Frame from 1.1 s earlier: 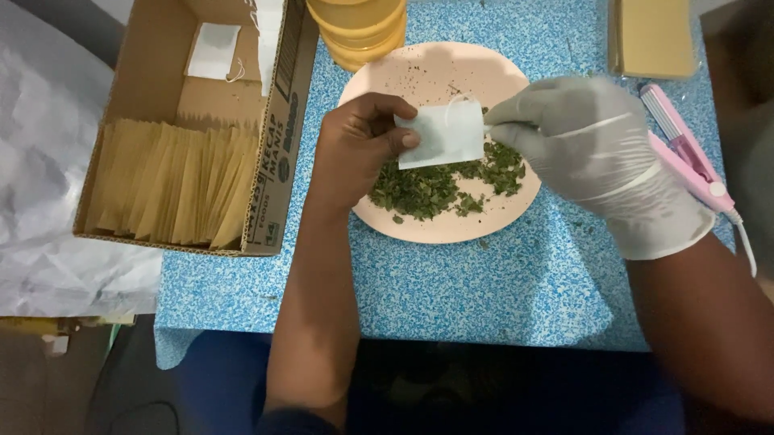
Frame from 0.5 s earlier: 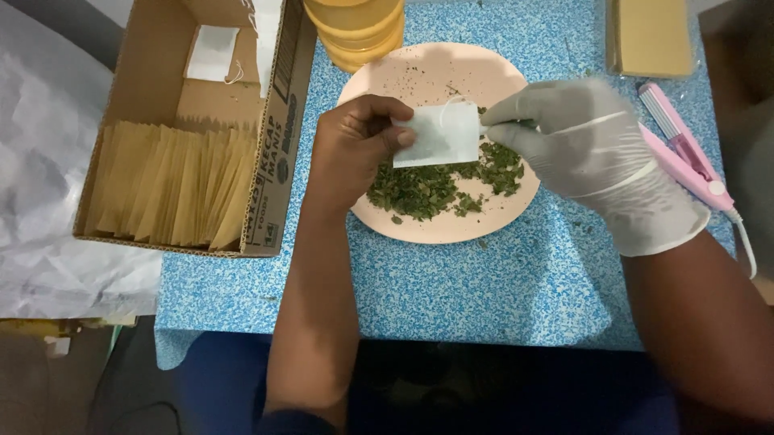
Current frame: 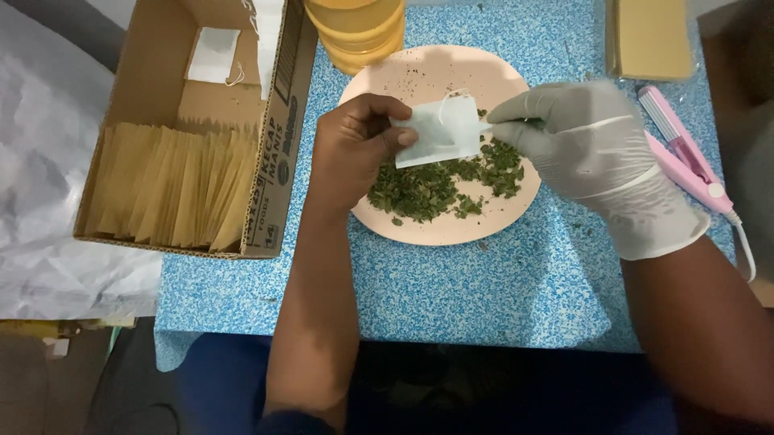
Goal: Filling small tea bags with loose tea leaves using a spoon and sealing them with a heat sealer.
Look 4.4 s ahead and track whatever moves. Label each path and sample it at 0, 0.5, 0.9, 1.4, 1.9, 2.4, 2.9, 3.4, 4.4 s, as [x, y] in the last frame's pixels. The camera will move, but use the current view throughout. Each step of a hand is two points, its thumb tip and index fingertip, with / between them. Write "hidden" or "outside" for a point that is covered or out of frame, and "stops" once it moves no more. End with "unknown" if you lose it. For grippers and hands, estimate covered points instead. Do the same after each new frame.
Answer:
white drawstring tea bag: [437, 132] [436, 125] [436, 128] [433, 128] [427, 124] [403, 92] [404, 90] [411, 93] [433, 108]
white plastic spoon: [483, 126] [481, 123] [480, 126] [494, 121] [509, 116] [517, 104] [467, 140] [447, 159] [447, 159]
left hand: [411, 132]/[405, 118] [413, 132]/[405, 117] [416, 134]/[407, 119] [411, 134]/[402, 119] [402, 130]/[393, 118] [389, 118]/[365, 70] [395, 121]/[387, 86] [405, 125]/[397, 93] [395, 105]/[403, 96]
right hand: [496, 124]/[492, 113] [497, 123]/[494, 108] [492, 127]/[490, 117] [512, 122]/[501, 120] [523, 124]/[516, 115] [529, 103]/[527, 94] [482, 133]/[483, 134] [479, 97]/[473, 75] [473, 101]/[468, 65]

